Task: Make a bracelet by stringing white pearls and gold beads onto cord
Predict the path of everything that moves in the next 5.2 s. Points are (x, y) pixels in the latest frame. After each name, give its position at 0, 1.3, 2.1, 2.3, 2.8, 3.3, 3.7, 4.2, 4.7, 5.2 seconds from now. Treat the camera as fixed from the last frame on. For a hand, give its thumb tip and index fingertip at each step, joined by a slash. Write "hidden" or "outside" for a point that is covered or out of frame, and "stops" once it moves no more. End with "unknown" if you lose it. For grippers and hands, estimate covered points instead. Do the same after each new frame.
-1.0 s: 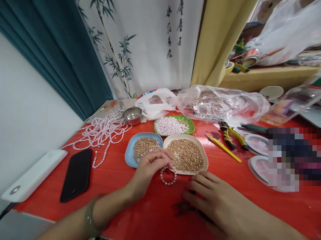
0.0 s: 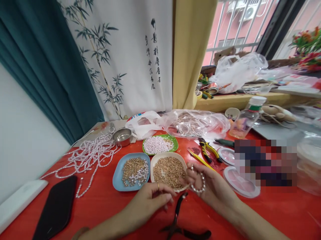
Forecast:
pearl and gold bead bracelet: (197, 181) (194, 133) (172, 150) (174, 147) (177, 150) (178, 153) (178, 155) (181, 161) (173, 157) (165, 167)
small clear plastic pouch: hidden (187, 130) (168, 167) (165, 164) (161, 166) (162, 177) (164, 174) (163, 182) (167, 189) (163, 183)
left hand: (173, 194)/(177, 197) (177, 179)/(178, 187) (164, 170)/(166, 165) (162, 168)/(163, 167) (163, 165)/(156, 166) (161, 164)/(160, 164) (166, 178)/(168, 178) (170, 183)/(169, 187) (174, 194)/(177, 195) (171, 192)/(173, 190)
right hand: (194, 163)/(189, 168) (190, 133)/(191, 130) (159, 153)/(162, 159) (162, 151)/(163, 157) (165, 152)/(170, 159) (164, 161)/(166, 164) (164, 160)/(168, 166) (176, 135)/(173, 153) (164, 151)/(158, 164) (157, 163)/(148, 157)

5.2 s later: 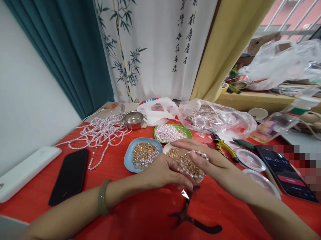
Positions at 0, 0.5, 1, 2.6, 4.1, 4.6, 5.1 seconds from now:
pearl and gold bead bracelet: (196, 160) (187, 168) (182, 172) (175, 161) (178, 164) (178, 165) (179, 167)
small clear plastic pouch: (188, 176) (187, 169) (182, 171) (178, 158) (180, 162) (180, 163) (181, 166)
left hand: (194, 186)/(195, 184) (188, 176)/(193, 155) (183, 157)/(189, 159) (175, 149)/(188, 144) (177, 150)/(189, 146) (178, 152)/(190, 147) (179, 153)/(190, 149)
right hand: (188, 154)/(172, 145) (192, 148)/(184, 150) (184, 151)/(181, 147) (156, 103)/(158, 101) (157, 106)/(156, 104) (156, 108)/(156, 105) (159, 107)/(158, 105)

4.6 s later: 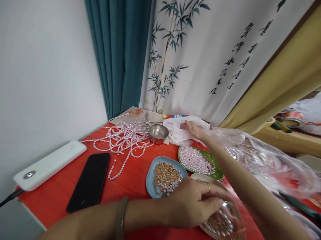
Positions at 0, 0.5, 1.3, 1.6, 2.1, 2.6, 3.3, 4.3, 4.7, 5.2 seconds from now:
pearl and gold bead bracelet: (221, 221) (222, 225) (220, 223) (219, 222) (221, 231) outside outside outside outside outside
small clear plastic pouch: (224, 221) (226, 225) (223, 223) (222, 222) (222, 230) outside outside outside outside outside
left hand: (222, 202)/(237, 199) (223, 204)/(237, 203) (223, 204)/(236, 202) (223, 205)/(235, 201) (227, 210)/(234, 196) outside outside outside outside outside

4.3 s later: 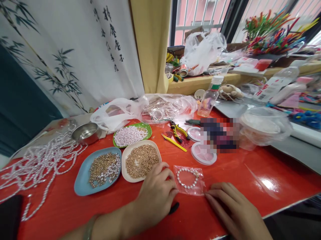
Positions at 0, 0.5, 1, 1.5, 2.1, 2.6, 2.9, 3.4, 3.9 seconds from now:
pearl and gold bead bracelet: (188, 178) (186, 178) (186, 179) (185, 178) (161, 116) hidden hidden hidden hidden
small clear plastic pouch: (190, 180) (189, 180) (189, 181) (188, 180) (162, 116) hidden hidden hidden hidden
left hand: (177, 187)/(177, 192) (175, 185)/(175, 187) (171, 189)/(173, 189) (154, 174)/(152, 180) (128, 165)/(127, 171) (120, 160)/(121, 165) (116, 155)/(118, 160) (110, 149)/(114, 153) (116, 151)/(119, 155)
right hand: (209, 198)/(206, 197) (205, 193)/(209, 198) (211, 190)/(212, 190) (194, 170)/(187, 172) (167, 113)/(165, 119) unknown

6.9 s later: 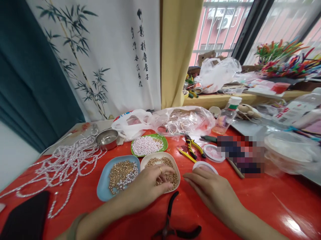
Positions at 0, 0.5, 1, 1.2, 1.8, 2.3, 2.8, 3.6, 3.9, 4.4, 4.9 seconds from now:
thin clear beading cord: hidden (165, 167) (154, 163) (155, 161) (156, 168) (156, 169) (156, 168) (157, 171) stops
left hand: (172, 183)/(176, 172) (156, 166)/(159, 168) (151, 164)/(153, 167) (148, 162)/(149, 166) (150, 169)/(150, 172) (151, 171)/(151, 171) (150, 172)/(151, 172) (154, 172)/(154, 171) stops
right hand: (189, 178)/(183, 180) (174, 174)/(167, 169) (159, 164)/(156, 167) (162, 165)/(160, 170) (162, 168)/(162, 172) (161, 168)/(161, 172) (161, 168)/(161, 171) (161, 172)/(161, 177) stops

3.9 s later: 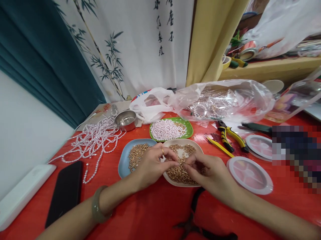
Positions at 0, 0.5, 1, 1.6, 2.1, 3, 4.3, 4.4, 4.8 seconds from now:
thin clear beading cord: (182, 164) (181, 165) (182, 165) (183, 166) (183, 166) (182, 167) (184, 152) (185, 152) (189, 152)
left hand: (178, 163)/(177, 162) (178, 163)/(177, 162) (179, 164)/(177, 162) (179, 166)/(177, 163) (180, 166)/(178, 163) (181, 168)/(178, 166) (172, 155)/(175, 155) (171, 153)/(175, 150) (170, 172)/(177, 179)
right hand: (188, 166)/(186, 171) (187, 166)/(186, 172) (188, 166)/(188, 173) (189, 167)/(189, 174) (189, 167)/(188, 173) (180, 164)/(184, 169) (189, 152)/(191, 157) (189, 151)/(191, 157) (191, 150)/(194, 156)

